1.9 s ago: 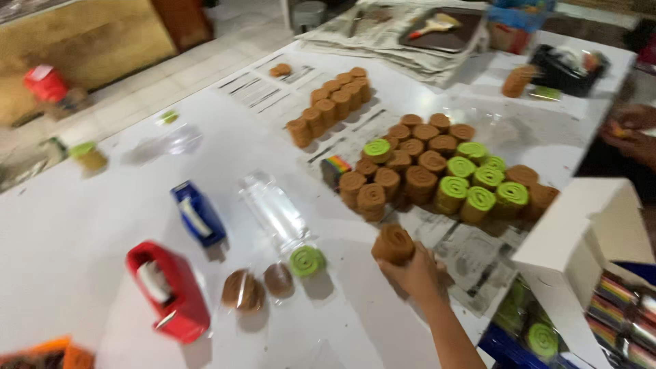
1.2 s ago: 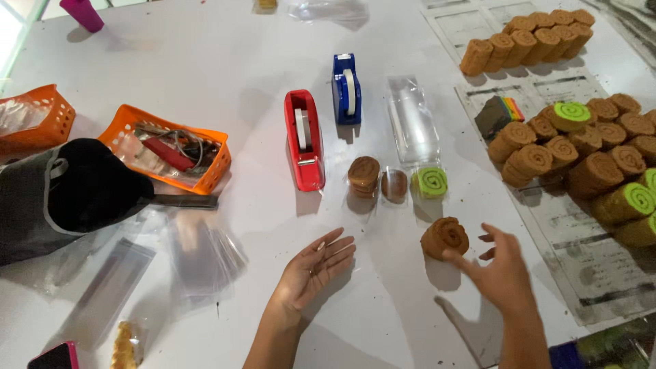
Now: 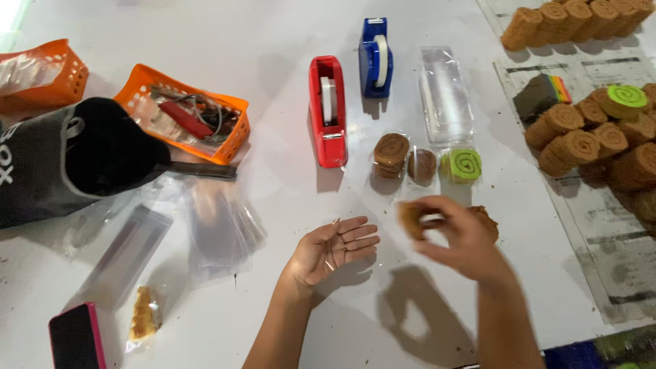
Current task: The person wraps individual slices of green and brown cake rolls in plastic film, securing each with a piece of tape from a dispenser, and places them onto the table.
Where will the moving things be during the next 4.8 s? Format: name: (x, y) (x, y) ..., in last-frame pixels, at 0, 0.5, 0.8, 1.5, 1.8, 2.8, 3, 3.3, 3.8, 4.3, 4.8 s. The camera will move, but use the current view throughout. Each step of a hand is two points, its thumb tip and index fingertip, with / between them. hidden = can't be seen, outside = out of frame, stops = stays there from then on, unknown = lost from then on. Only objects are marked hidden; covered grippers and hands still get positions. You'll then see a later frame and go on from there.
brown cake roll slice: (412, 219) (355, 218) (357, 215) (361, 217) (357, 218) (346, 216) (348, 216) (354, 219) (357, 221) stops
clear plastic film sheet: (346, 246) (342, 230) (345, 227) (354, 224) (356, 222) (363, 218) (364, 219) (356, 219) (357, 221) stops
left hand: (336, 223)/(365, 219) (319, 208)/(348, 198) (300, 205)/(350, 199) (327, 211)/(355, 198) (343, 217)/(357, 205) (348, 218)/(347, 210) (350, 218)/(349, 209) (362, 222)/(359, 209) (358, 220)/(360, 211) (356, 223)/(359, 208) (358, 232)/(355, 205)
right hand: (413, 249)/(417, 203) (350, 242)/(371, 195) (348, 237)/(370, 197) (358, 239)/(363, 193) (362, 240)/(358, 195) (385, 201)/(384, 219) (381, 208)/(382, 224) (367, 221)/(369, 233) (361, 235)/(369, 232) (366, 221)/(381, 209) (361, 220)/(367, 217)

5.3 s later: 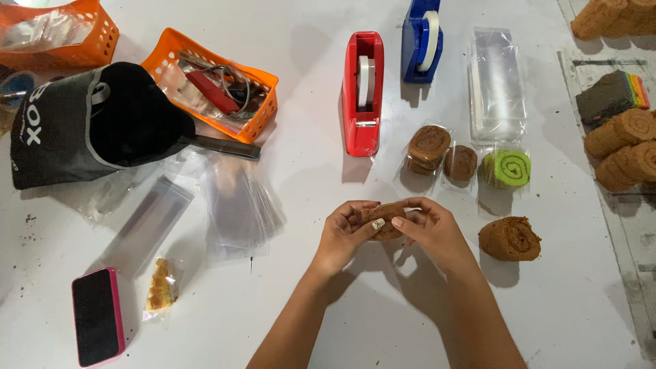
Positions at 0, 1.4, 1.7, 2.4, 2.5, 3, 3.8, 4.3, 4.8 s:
brown cake roll slice: (384, 221) (372, 215) (353, 202) (347, 189) (347, 190) (344, 190) (393, 225) (387, 221) (385, 218)
clear plastic film sheet: (384, 221) (378, 215) (355, 202) (351, 189) (351, 190) (346, 189) (393, 225) (387, 221) (385, 218)
piece of clear tape: hidden hidden hidden (363, 113) (365, 115) (369, 131) (409, 214) (397, 214) (394, 210)
left hand: (380, 225)/(376, 204) (370, 216)/(368, 217) (352, 203)/(348, 211) (346, 192)/(345, 197) (345, 193)/(343, 202) (343, 193)/(343, 200) (392, 231)/(391, 226) (398, 227)/(394, 223) (388, 222)/(385, 223)
right hand: (392, 219)/(394, 209) (402, 220)/(403, 212) (396, 201)/(391, 207) (360, 113)/(360, 118) (362, 115)/(363, 122) (369, 137)/(371, 140) (416, 217)/(415, 201) (399, 215)/(399, 214) (394, 216)/(400, 203)

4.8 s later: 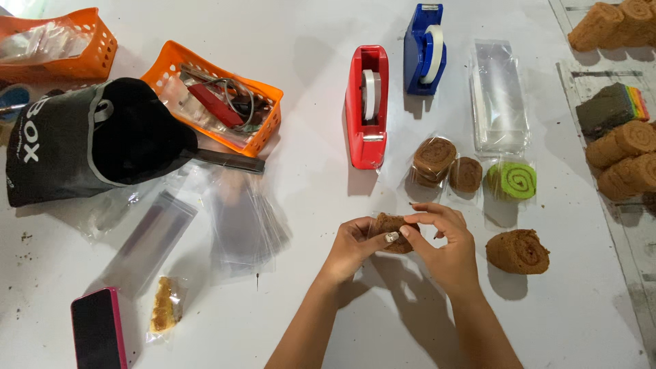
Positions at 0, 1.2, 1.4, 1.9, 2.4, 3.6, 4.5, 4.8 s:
brown cake roll slice: (395, 233) (461, 189) (464, 190) (471, 178) (470, 172) stops
clear plastic film sheet: (395, 233) (461, 189) (464, 190) (471, 178) (470, 172) stops
clear plastic film sheet: hidden hidden hidden hidden hidden (337, 267) (392, 253) (394, 255)
left hand: (396, 235)/(392, 236) (381, 218)/(387, 206) (378, 216)/(385, 205) (375, 218)/(384, 206) (376, 219)/(383, 207) (308, 274)/(332, 266) (390, 254)/(404, 239) (380, 248)/(395, 237)
right hand: (402, 230)/(407, 216) (468, 201)/(461, 199) (475, 196)/(473, 195) (477, 205)/(471, 200) (481, 215)/(454, 205) (406, 268)/(382, 229) (531, 253)/(572, 246) (503, 256)/(539, 245)

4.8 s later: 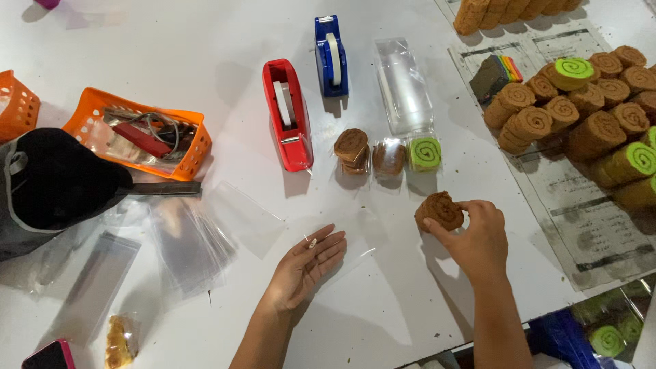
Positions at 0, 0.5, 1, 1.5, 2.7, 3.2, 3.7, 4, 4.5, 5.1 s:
brown cake roll slice: (444, 208) (454, 206) (442, 210) (461, 211) (320, 232) (322, 235) (322, 239) (321, 240) (319, 242) (310, 241)
clear plastic film sheet: (333, 246) (334, 244) (335, 241) (336, 243) (310, 241) (314, 242) (315, 243) (315, 244) (319, 240) (315, 238)
left hand: (317, 242)/(332, 229) (312, 240)/(329, 229) (314, 241)/(331, 231) (316, 243)/(333, 232) (285, 233)/(312, 216) (282, 231)/(317, 217) (278, 229)/(321, 218) (277, 233)/(318, 219) (305, 235)/(320, 227) (304, 235)/(308, 221)
right hand: (427, 225)/(456, 207) (457, 215)/(460, 206) (415, 221)/(457, 201) (448, 219)/(456, 200) (321, 258)/(326, 212) (328, 256)/(322, 210) (331, 260)/(318, 216) (330, 261)/(314, 220) (324, 265)/(313, 222) (325, 256)/(312, 239)

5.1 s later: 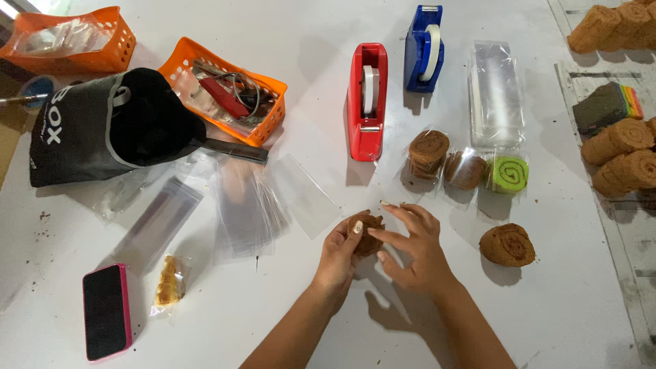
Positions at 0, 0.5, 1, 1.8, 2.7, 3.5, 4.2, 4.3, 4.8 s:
brown cake roll slice: (365, 234) (357, 227) (362, 233) (367, 234) (377, 238) (362, 223) (361, 214) stops
clear plastic film sheet: (371, 232) (373, 226) (364, 230) (368, 231) (377, 238) (365, 223) (363, 214) (362, 214) (359, 209)
piece of clear tape: hidden hidden hidden hidden hidden hidden (368, 117) (367, 118) (373, 135)
left hand: (362, 227)/(366, 213) (363, 228)/(359, 206) (368, 233)/(368, 218) (374, 237)/(377, 221) (378, 253)/(373, 220) (361, 228)/(355, 208) (356, 218)/(355, 201) stops
right hand: (380, 254)/(371, 233) (407, 217)/(396, 227) (382, 249)/(387, 259) (373, 267)/(380, 261) (392, 239)/(390, 232) (395, 188)/(397, 196) (368, 120)/(369, 126) (369, 120)/(370, 126) (372, 140)/(376, 146)

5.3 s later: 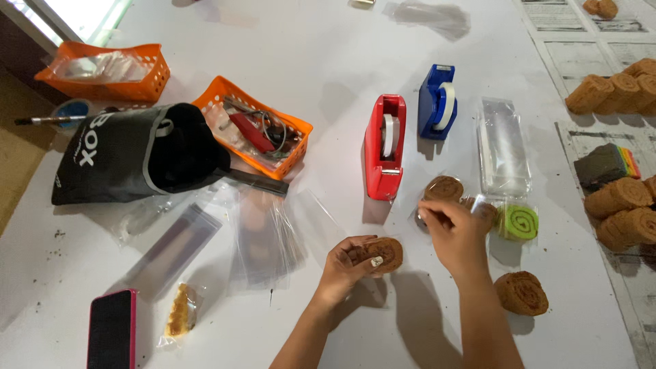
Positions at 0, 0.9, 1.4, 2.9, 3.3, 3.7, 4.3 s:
brown cake roll slice: (382, 255) (394, 276) (395, 277) (474, 209) stops
clear plastic film sheet: (383, 255) (394, 276) (395, 276) (475, 207) stops
clear plastic film sheet: (318, 223) (318, 223) (318, 223) (318, 223) (318, 223) (312, 226) (423, 277)
piece of clear tape: (419, 212) (406, 269) (399, 267) hidden hidden hidden hidden
left hand: (378, 261)/(375, 242) (391, 282)/(394, 259) (394, 284)/(393, 258) (378, 265)/(377, 242) (312, 253)/(316, 235) (323, 254)/(337, 236) (380, 260)/(409, 263)
right hand: (423, 213)/(419, 205) (413, 276)/(411, 273) (401, 277)/(401, 266) (456, 228)/(464, 230) (385, 286)/(392, 282) (404, 275)/(407, 272) (436, 284)/(440, 270)

